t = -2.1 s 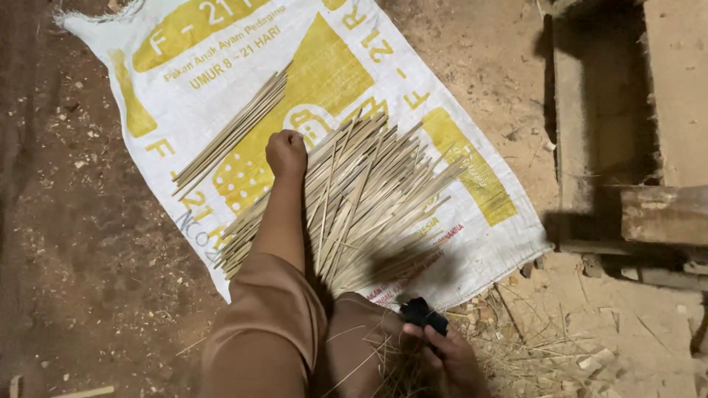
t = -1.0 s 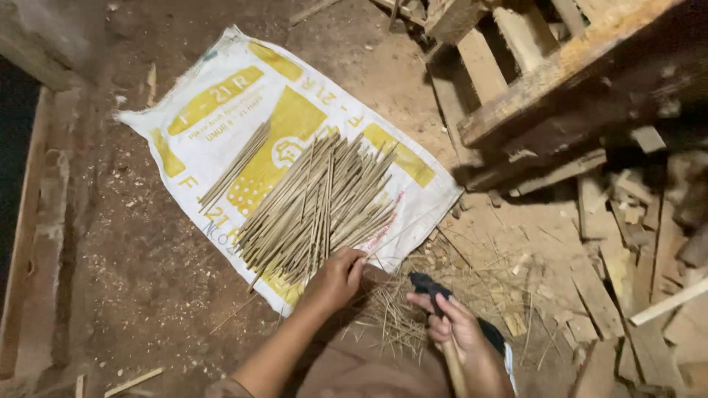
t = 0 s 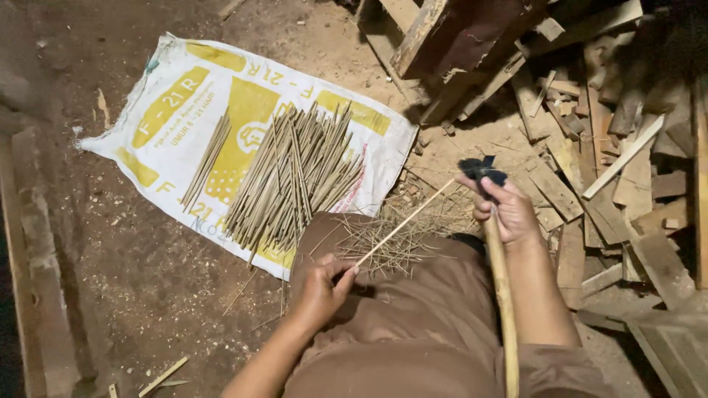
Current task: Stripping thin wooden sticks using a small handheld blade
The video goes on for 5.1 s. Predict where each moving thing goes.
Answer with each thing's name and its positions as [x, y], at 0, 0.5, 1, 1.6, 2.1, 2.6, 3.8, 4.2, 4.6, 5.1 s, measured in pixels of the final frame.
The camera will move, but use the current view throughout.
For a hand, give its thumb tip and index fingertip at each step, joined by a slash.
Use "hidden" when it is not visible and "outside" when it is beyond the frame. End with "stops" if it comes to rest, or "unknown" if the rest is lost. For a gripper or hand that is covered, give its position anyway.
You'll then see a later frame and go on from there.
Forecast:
wooden-handled knife with black-wrapped blade: [497, 260] [497, 258] [483, 259] [422, 303] [418, 300] [412, 309] [457, 277] [434, 291] [430, 294] [453, 279]
thin wooden stick: [403, 226] [398, 232] [400, 230] [401, 229] [400, 231] [409, 230] [396, 239] [369, 254] [345, 282] [312, 233]
left hand: [354, 271]/[354, 270] [356, 277]/[360, 272] [356, 275]/[362, 267] [361, 274]/[375, 274] [359, 273]/[365, 268] [362, 274]/[365, 273] [347, 274]/[341, 276] [355, 264]/[353, 266] [371, 272]/[368, 264] [306, 229]/[320, 225]
right hand: [483, 183]/[477, 170] [478, 186]/[473, 175] [461, 189]/[457, 187] [382, 262]/[391, 257] [380, 259]/[394, 253] [376, 270]/[373, 268] [428, 223]/[429, 220] [403, 236]/[402, 232] [397, 240]/[398, 236] [431, 234]/[429, 231]

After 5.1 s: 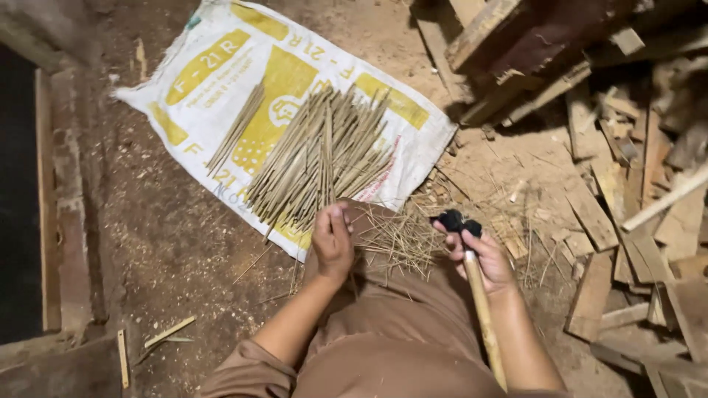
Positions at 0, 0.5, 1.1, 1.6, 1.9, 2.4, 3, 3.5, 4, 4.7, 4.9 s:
wooden-handled knife with black-wrapped blade: [477, 287] [453, 282] [435, 292] [433, 299] [489, 275] [479, 277] [437, 295] [444, 295] [460, 287] [458, 283] [444, 289]
thin wooden stick: [335, 216] [370, 233] [424, 221] [431, 226] [421, 231] [425, 230] [420, 227] [414, 231] [409, 240] [392, 246] [391, 245]
left hand: [333, 211]/[348, 210] [366, 234]/[382, 228] [376, 259]/[375, 255] [384, 264]/[385, 262] [376, 266]/[379, 269] [378, 267]/[384, 254] [377, 265]/[387, 260] [371, 268]/[370, 282] [368, 273]/[381, 263] [369, 269]/[377, 261] [375, 263]/[380, 265]
right hand: [461, 237]/[459, 234] [435, 221]/[425, 212] [408, 238]/[407, 231] [403, 246]/[410, 238] [476, 202]/[476, 196] [462, 203]/[477, 186] [402, 245]/[407, 235] [413, 240]/[422, 228] [433, 222]/[447, 209] [436, 219]/[432, 209] [409, 233]/[412, 228]

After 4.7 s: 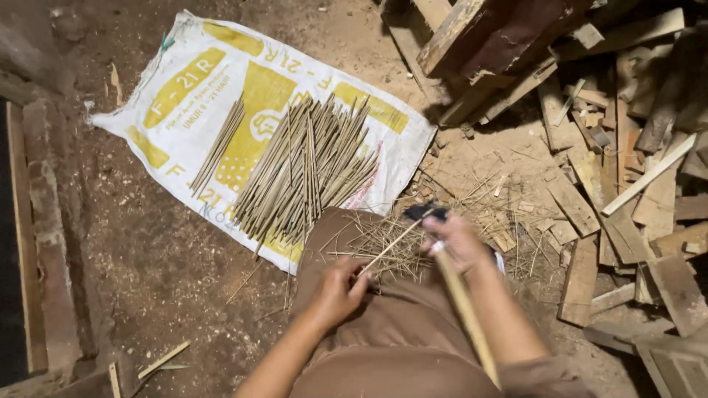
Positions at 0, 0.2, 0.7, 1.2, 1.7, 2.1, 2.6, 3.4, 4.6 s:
wooden-handled knife with black-wrapped blade: [452, 282] [439, 289] [461, 275] [466, 269] [396, 213] [349, 168] [298, 170] [351, 186] [471, 282]
thin wooden stick: [385, 251] [383, 250] [390, 253] [387, 251] [320, 216] [279, 171] [243, 150] hidden hidden
thin wooden stick: hidden hidden hidden hidden hidden hidden hidden [302, 160] [431, 221]
left hand: [364, 276]/[371, 267] [369, 270]/[374, 271] [367, 285]/[373, 290] [366, 284]/[372, 286] [297, 249]/[301, 250] [261, 207]/[264, 207] [237, 180]/[237, 181] [284, 171]/[281, 178] [371, 265]/[372, 270]
right hand: [425, 220]/[421, 210] [401, 236]/[402, 231] [433, 209]/[435, 207] [439, 205]/[440, 202] [361, 175]/[360, 176] [318, 133]/[320, 136] [258, 139]/[261, 140] [329, 170]/[332, 174] [447, 225]/[447, 218]

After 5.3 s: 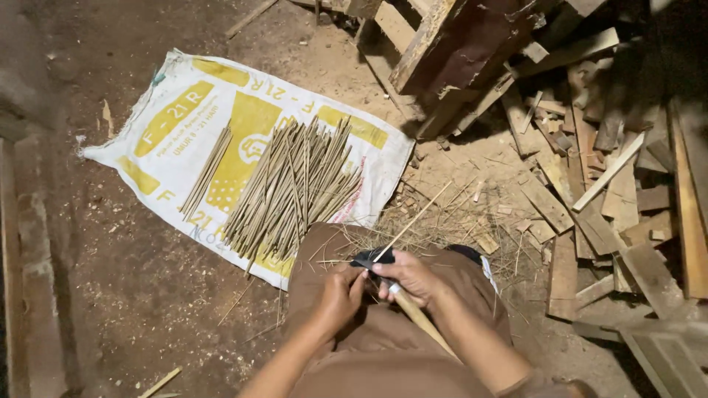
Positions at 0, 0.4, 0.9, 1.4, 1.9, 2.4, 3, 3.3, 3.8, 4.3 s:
wooden-handled knife with black-wrapped blade: [412, 310] [423, 299] [415, 295] [432, 302] [500, 305] [509, 310] [531, 304] [465, 327] [531, 311] [461, 348]
thin wooden stick: [409, 224] [376, 233] [374, 225] [388, 227] [398, 234] [399, 246] [437, 258] [448, 234] [466, 252] [432, 264]
left hand: [365, 275]/[372, 276] [336, 285]/[343, 274] [329, 273]/[340, 274] [335, 266]/[347, 269] [327, 270]/[339, 277] [327, 286]/[332, 289] [368, 297]/[373, 292] [396, 286]/[400, 284] [420, 301]/[419, 293] [386, 308]/[392, 302]
right hand: [373, 269]/[375, 263] [388, 242]/[391, 237] [398, 223]/[401, 221] [413, 225]/[421, 226] [510, 197]/[523, 188] [514, 209]/[519, 187] [507, 219]/[502, 212] [425, 274]/[422, 269] [490, 244]/[488, 247] [425, 279]/[433, 265]

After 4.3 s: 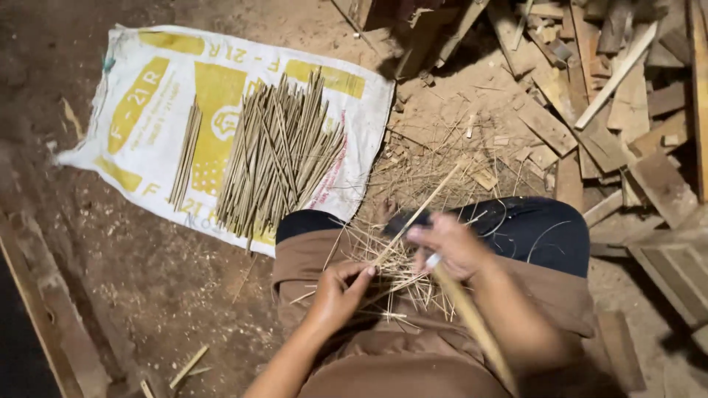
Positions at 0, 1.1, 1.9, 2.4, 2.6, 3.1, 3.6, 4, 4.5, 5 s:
wooden-handled knife with black-wrapped blade: [456, 294] [486, 249] [431, 286] [434, 287] [492, 265] [489, 272] [468, 274] [444, 288] [473, 272] [492, 258]
thin wooden stick: [415, 218] [415, 220] [427, 209] [429, 211] [421, 225] [416, 225] [406, 227] [386, 252] [393, 252] [261, 207]
left hand: [373, 270]/[380, 262] [374, 268]/[377, 266] [383, 256]/[381, 257] [386, 257]/[382, 256] [372, 270]/[369, 268] [367, 266]/[364, 265] [367, 259]/[366, 256] [387, 258]/[386, 253] [387, 263]/[386, 265] [268, 227]/[294, 231]
right hand: [411, 234]/[422, 215] [446, 188]/[449, 184] [393, 246]/[392, 240] [395, 246]/[394, 237] [457, 202]/[456, 197] [452, 209]/[471, 197] [432, 219]/[432, 212] [402, 244]/[402, 235] [441, 211]/[442, 206] [471, 197]/[460, 193]

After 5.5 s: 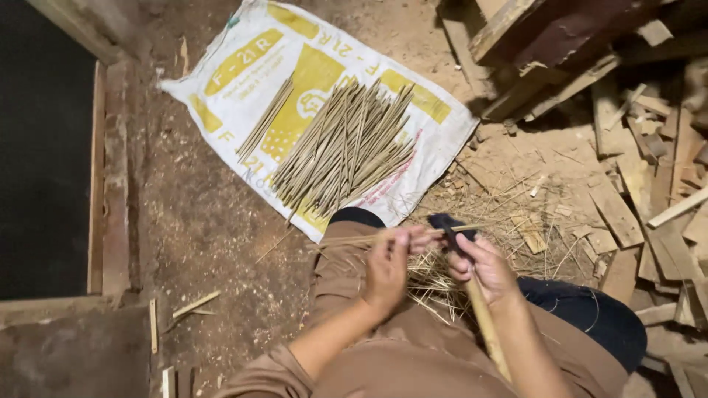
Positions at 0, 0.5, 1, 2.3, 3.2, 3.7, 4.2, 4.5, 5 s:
wooden-handled knife with black-wrapped blade: [478, 301] [494, 318] [528, 309] [473, 318] [463, 317] [470, 328] [488, 326] [531, 304] [547, 309]
thin wooden stick: [398, 234] [474, 241] [470, 249] [469, 245] [470, 241] [465, 253] [467, 249] [471, 249] [467, 259]
left hand: [403, 235]/[413, 236] [418, 264]/[417, 260] [414, 281]/[414, 279] [417, 275]/[427, 272] [418, 274]/[429, 274] [412, 283]/[428, 277] [412, 280]/[430, 280] [414, 282]/[428, 284] [412, 285]/[426, 292]
right hand: [461, 237]/[451, 232] [481, 248]/[482, 242] [520, 234]/[524, 236] [446, 262]/[438, 255] [438, 269]/[432, 263] [447, 270]/[442, 262] [466, 263]/[456, 248] [528, 226]/[522, 211] [545, 229]/[531, 216]

